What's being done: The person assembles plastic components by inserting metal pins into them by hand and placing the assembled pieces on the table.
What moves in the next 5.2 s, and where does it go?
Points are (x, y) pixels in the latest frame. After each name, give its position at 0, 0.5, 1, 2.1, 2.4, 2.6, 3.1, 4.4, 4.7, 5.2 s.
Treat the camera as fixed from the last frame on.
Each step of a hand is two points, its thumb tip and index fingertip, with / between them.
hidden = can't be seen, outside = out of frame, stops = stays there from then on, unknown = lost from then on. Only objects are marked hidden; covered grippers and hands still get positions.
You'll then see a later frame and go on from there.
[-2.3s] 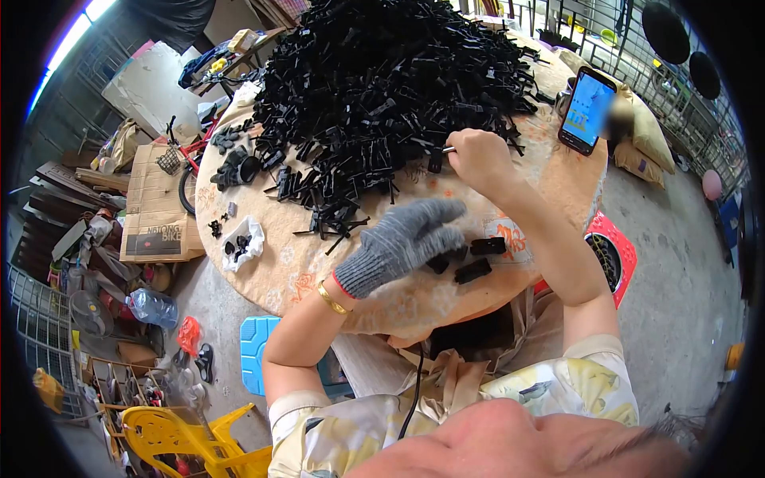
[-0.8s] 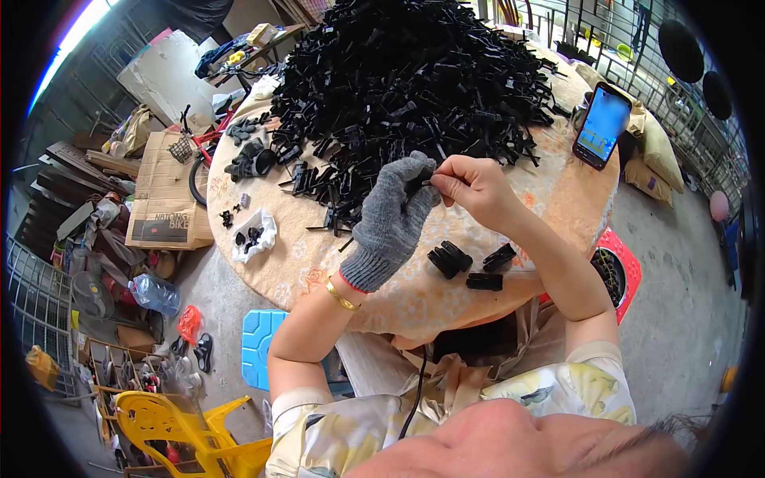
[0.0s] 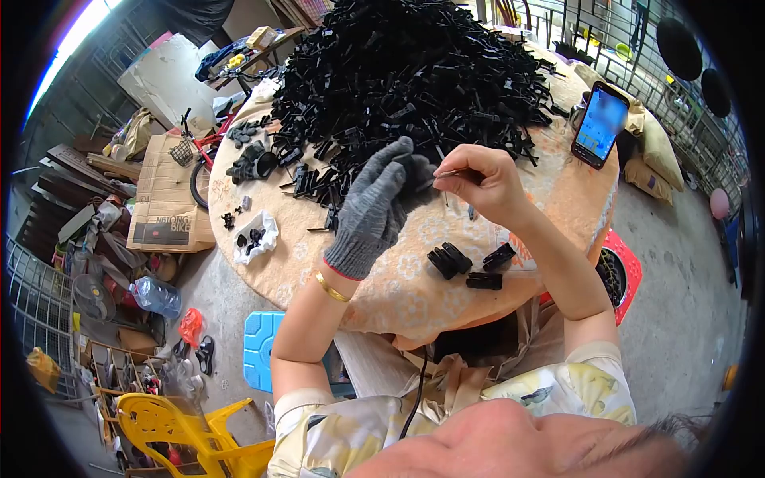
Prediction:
thin metal hand tool: (452, 174) (473, 219) (458, 232) (468, 209) (463, 213) (426, 179) (439, 176) (465, 227) (456, 232) (485, 141)
black plastic clip: (418, 179) (421, 180) (417, 187) (480, 256) stops
black plastic clip: hidden hidden hidden (413, 173) (408, 180) (408, 184) (424, 186) (409, 183) (412, 192) (458, 249)
left hand: (394, 166)/(403, 142) (433, 193)/(429, 162) (424, 195)/(420, 173) (433, 195)/(410, 147) (427, 193)/(414, 156) (427, 194)/(419, 164) (427, 201)/(417, 149) (426, 194)/(414, 171) (422, 199)/(413, 176) (471, 266)/(475, 245)
right hand: (436, 183)/(439, 176) (434, 175)/(433, 181) (426, 185)/(422, 196) (430, 172)/(424, 170) (429, 178)/(421, 183) (426, 183)/(421, 189) (423, 193)/(428, 181) (430, 186)/(428, 185) (429, 188)/(428, 198) (485, 150)/(487, 136)

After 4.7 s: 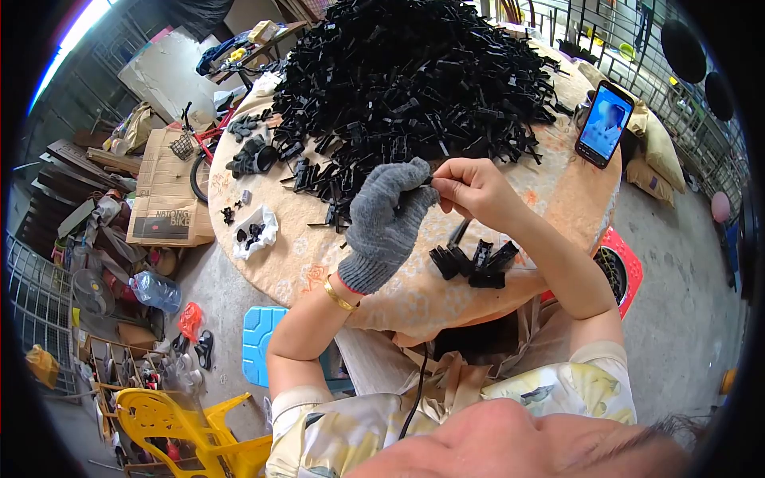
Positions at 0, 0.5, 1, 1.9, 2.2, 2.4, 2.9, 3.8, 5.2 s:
thin metal hand tool: (459, 229) (489, 138) (476, 152) (450, 176) (444, 172) (462, 217) (459, 210) (445, 177) (468, 222)
black plastic clip: (415, 188) (461, 247) (457, 242) (457, 242) (457, 242) (457, 242) (457, 242) hidden hidden
black plastic clip: hidden (476, 149) (471, 162) (419, 170) (410, 171) (409, 174) (416, 176) (447, 246) (447, 246)
black plastic clip: hidden hidden hidden hidden hidden hidden hidden (415, 175) (423, 189)
left hand: (426, 195)/(417, 172) (474, 265)/(478, 243) (448, 206)/(443, 172) (435, 197)/(427, 148) (424, 188)/(412, 151) (427, 189)/(416, 151) (426, 187)/(418, 158) (390, 162)/(395, 137) (430, 194)/(428, 175)
right hand: (432, 184)/(431, 194) (488, 147)/(491, 133) (483, 156)/(482, 152) (429, 184)/(430, 183) (437, 183)/(434, 179) (433, 179)/(430, 179) (434, 178)/(430, 178) (432, 191)/(436, 180) (434, 181)/(433, 191)

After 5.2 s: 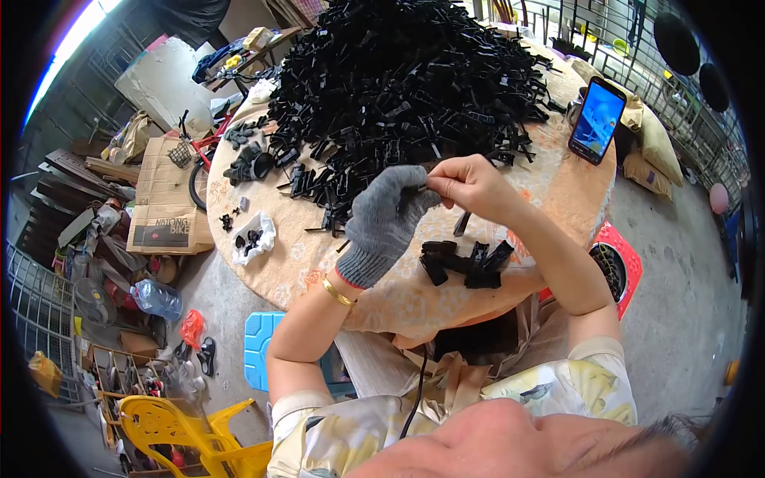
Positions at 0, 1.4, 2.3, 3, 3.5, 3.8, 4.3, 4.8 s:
thin metal hand tool: (461, 222) (437, 176) (460, 215) (464, 208) (466, 222) (461, 206) (459, 210) (478, 216)
black plastic clip: (415, 191) (460, 251) (460, 251) (460, 251) hidden hidden hidden hidden
black plastic clip: hidden (413, 180) (408, 177) (406, 157) hidden hidden hidden hidden
black plastic clip: hidden hidden hidden (433, 168) (434, 205) (410, 177) (402, 181) (420, 188)
left hand: (423, 196)/(420, 177) (434, 199)/(420, 155) (423, 185)/(400, 144) (382, 169)/(381, 141) (426, 202)/(435, 206) (411, 187)/(412, 180) (420, 194)/(413, 165) (432, 197)/(428, 175)
right hand: (426, 182)/(426, 193) (423, 183)/(431, 179) (420, 170)/(419, 167) (447, 164)/(447, 164) (444, 193)/(443, 194) (433, 171)/(434, 173) (428, 178)/(432, 181) (437, 185)/(443, 190)

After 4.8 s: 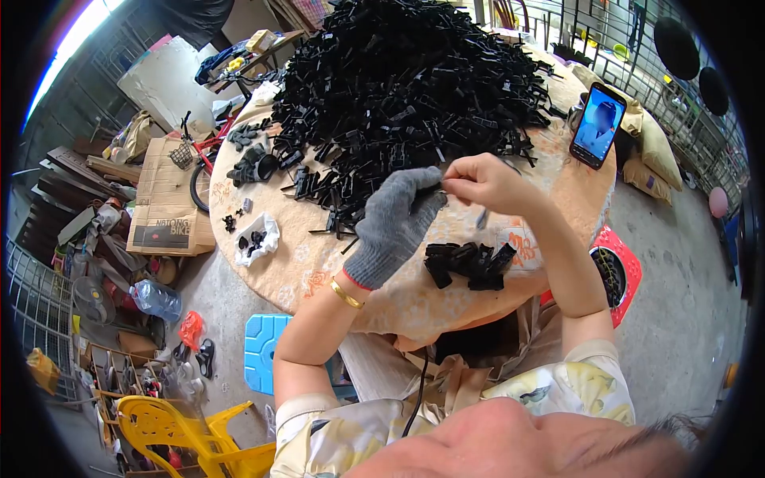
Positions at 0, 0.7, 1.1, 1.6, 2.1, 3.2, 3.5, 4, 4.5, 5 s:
thin metal hand tool: (482, 219) (453, 180) (448, 174) (433, 184) (468, 226) (455, 184) (435, 179) (467, 219) (488, 207) (472, 159)
black plastic clip: (428, 190) (450, 231) stops
black plastic clip: hidden (439, 181) (432, 185) (415, 183) (415, 192) (439, 196) (419, 178) (416, 186) (435, 191) (427, 197)
left hand: (437, 199)/(434, 178) (414, 176)/(440, 178) (422, 188)/(432, 163) (428, 197)/(419, 165) (427, 198)/(420, 177) (438, 209)/(439, 205) (417, 192)/(417, 180) (422, 196)/(417, 173) (446, 203)/(441, 179) (420, 181)/(420, 159)
right hand: (442, 188)/(448, 193) (456, 195)/(442, 176) (451, 186)/(440, 165) (434, 185)/(433, 193) (428, 188)/(427, 196) (445, 198)/(438, 188) (438, 181)/(439, 183) (434, 185)/(434, 191) (451, 180)/(455, 183) (471, 173)/(462, 157)

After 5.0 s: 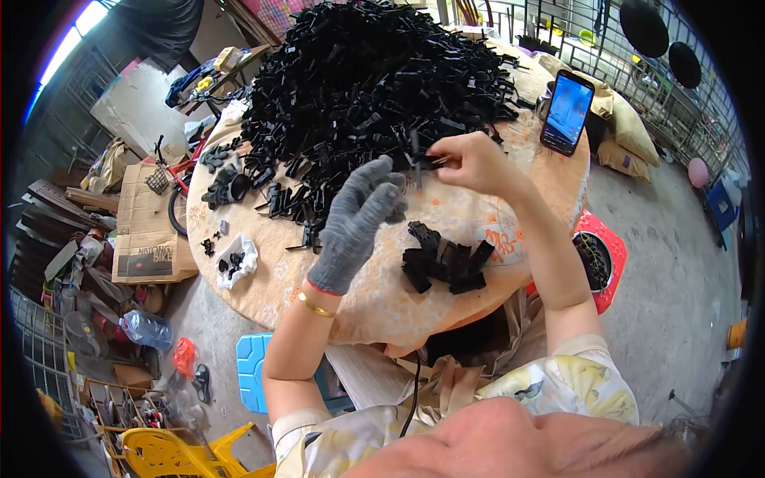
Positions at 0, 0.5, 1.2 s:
thin metal hand tool: (440, 160) (418, 175) (436, 229)
black plastic clip: (418, 161) (402, 185) (379, 199)
left hand: (388, 188)/(387, 165) (395, 196)/(396, 169) (393, 206)/(382, 185)
right hand: (440, 174)/(430, 159) (418, 191)/(404, 157) (396, 193)/(393, 203)

